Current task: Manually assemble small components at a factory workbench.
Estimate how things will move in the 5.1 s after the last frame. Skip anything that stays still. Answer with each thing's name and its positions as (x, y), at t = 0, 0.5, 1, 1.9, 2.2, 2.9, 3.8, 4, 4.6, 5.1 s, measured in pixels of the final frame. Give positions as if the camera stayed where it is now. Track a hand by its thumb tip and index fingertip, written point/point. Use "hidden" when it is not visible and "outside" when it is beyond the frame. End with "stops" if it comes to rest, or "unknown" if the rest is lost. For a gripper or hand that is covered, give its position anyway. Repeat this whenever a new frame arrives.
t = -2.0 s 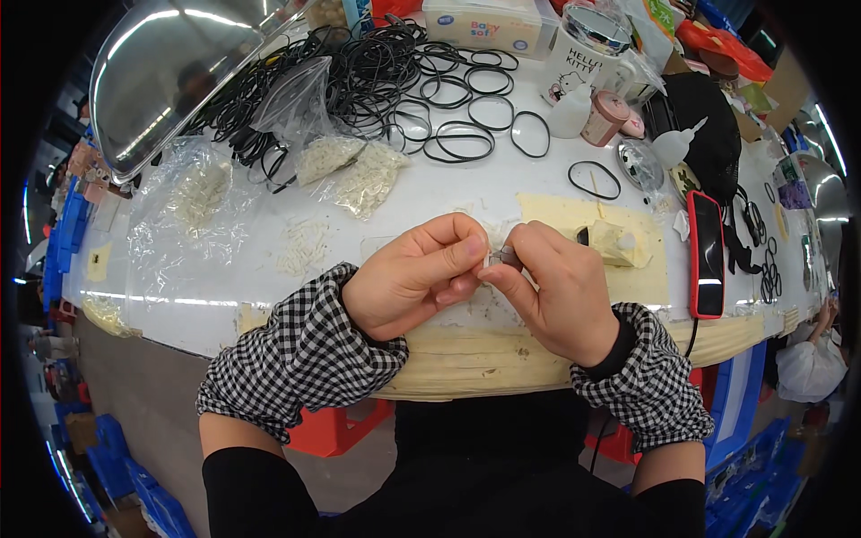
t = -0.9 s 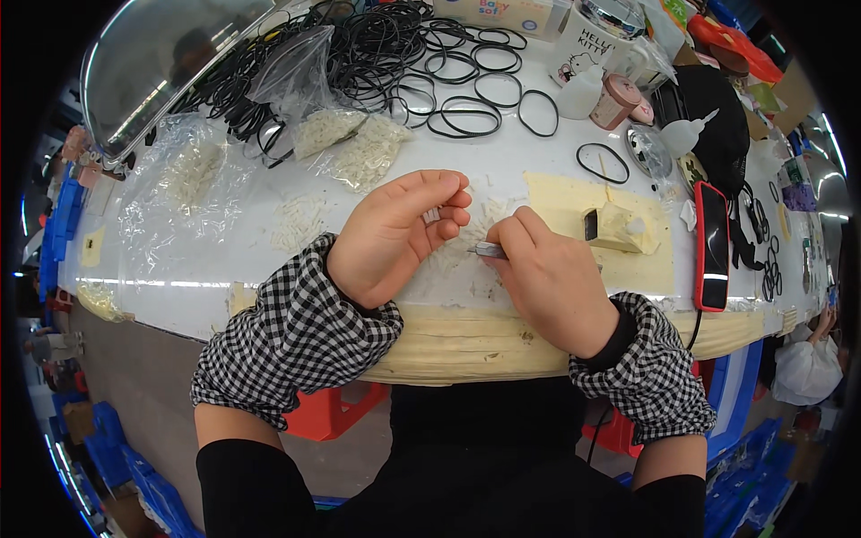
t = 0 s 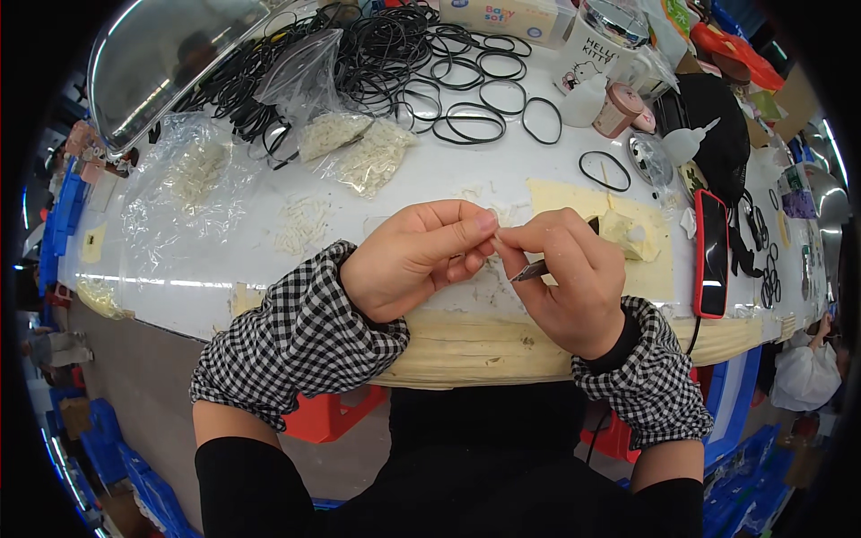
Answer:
small metal craft knife: (530, 270) (515, 237) (513, 241) (520, 235) (506, 253) (546, 238) (515, 237) (515, 237) (490, 261) (516, 236)
tiny white plastic piece: (496, 230) (492, 241) (490, 235) (485, 223) (454, 199) hidden hidden hidden hidden hidden
right hand: (511, 253)/(513, 235) (492, 254)/(524, 248) (492, 257)/(523, 252) (495, 254)/(529, 247) (503, 275)/(523, 265) (512, 245)/(522, 232) (489, 253)/(522, 243) (489, 255)/(521, 247) (485, 282)/(505, 263) (503, 245)/(517, 227)

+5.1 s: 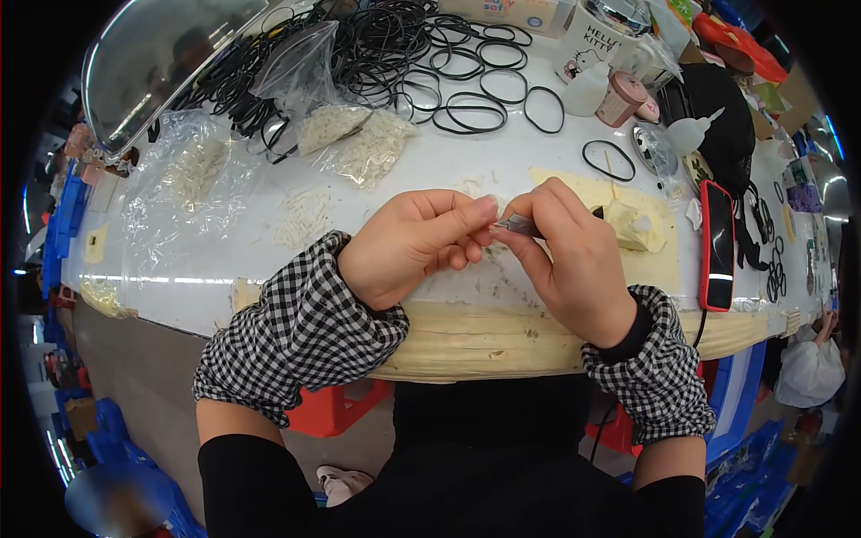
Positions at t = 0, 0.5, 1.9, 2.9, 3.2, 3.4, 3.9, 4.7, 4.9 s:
small metal craft knife: (519, 226) (561, 232) (518, 225) (504, 233) (553, 217) (572, 219) (572, 231) (519, 222) (518, 223)
left hand: (481, 200)/(490, 227) (488, 206)/(509, 236) (486, 206)/(494, 222) (439, 177)/(452, 177) (477, 205)/(496, 209) (490, 224)/(509, 238) (485, 208)/(496, 227) (481, 200)/(489, 224) (482, 200)/(490, 223)
right hand: (506, 235)/(520, 217) (516, 229)/(526, 217) (493, 241)/(530, 237) (504, 246)/(515, 232) (520, 220)/(519, 196) (524, 216)/(527, 186) (520, 224)/(527, 195) (491, 238)/(528, 230) (491, 240)/(529, 235)

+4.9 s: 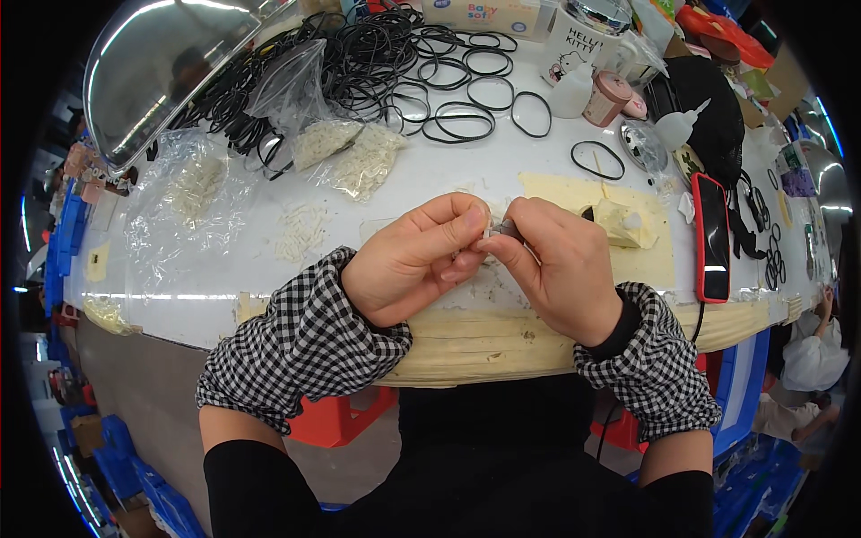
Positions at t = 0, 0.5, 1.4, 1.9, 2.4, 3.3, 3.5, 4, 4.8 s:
small metal craft knife: (507, 227) (507, 232) (510, 220) (543, 236) (551, 230) (513, 236) stops
tiny white plastic piece: hidden hidden hidden (485, 225) (487, 222) (492, 240) stops
left hand: (471, 207)/(480, 229) (468, 208)/(480, 229) (462, 197)/(476, 213) (471, 208)/(490, 224) (468, 200)/(489, 220) (477, 217)/(479, 234) stops
right hand: (482, 246)/(519, 239) (482, 249)/(520, 241) (504, 237)/(511, 221) (505, 239)/(502, 215) (498, 238)/(504, 214) (485, 257)/(523, 245) (484, 258)/(524, 244) (485, 262)/(520, 248) (483, 263)/(521, 251)

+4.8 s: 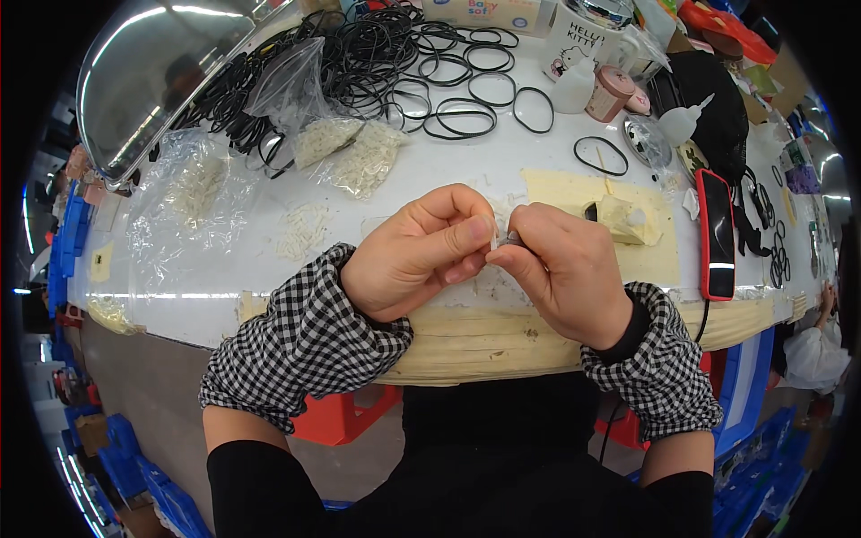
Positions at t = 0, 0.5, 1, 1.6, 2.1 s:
small metal craft knife: (513, 237) (529, 213) (503, 238) (551, 229) (548, 225)
tiny white plastic piece: (494, 242) (463, 193) hidden hidden hidden
left hand: (480, 219)/(481, 231) (445, 182)/(457, 189) (438, 178)/(457, 185) (483, 219)/(501, 228) (474, 200)/(485, 218)
right hand: (485, 260)/(523, 248) (510, 232)/(529, 223) (504, 252)/(513, 234) (507, 225)/(517, 218) (496, 236)/(513, 219)

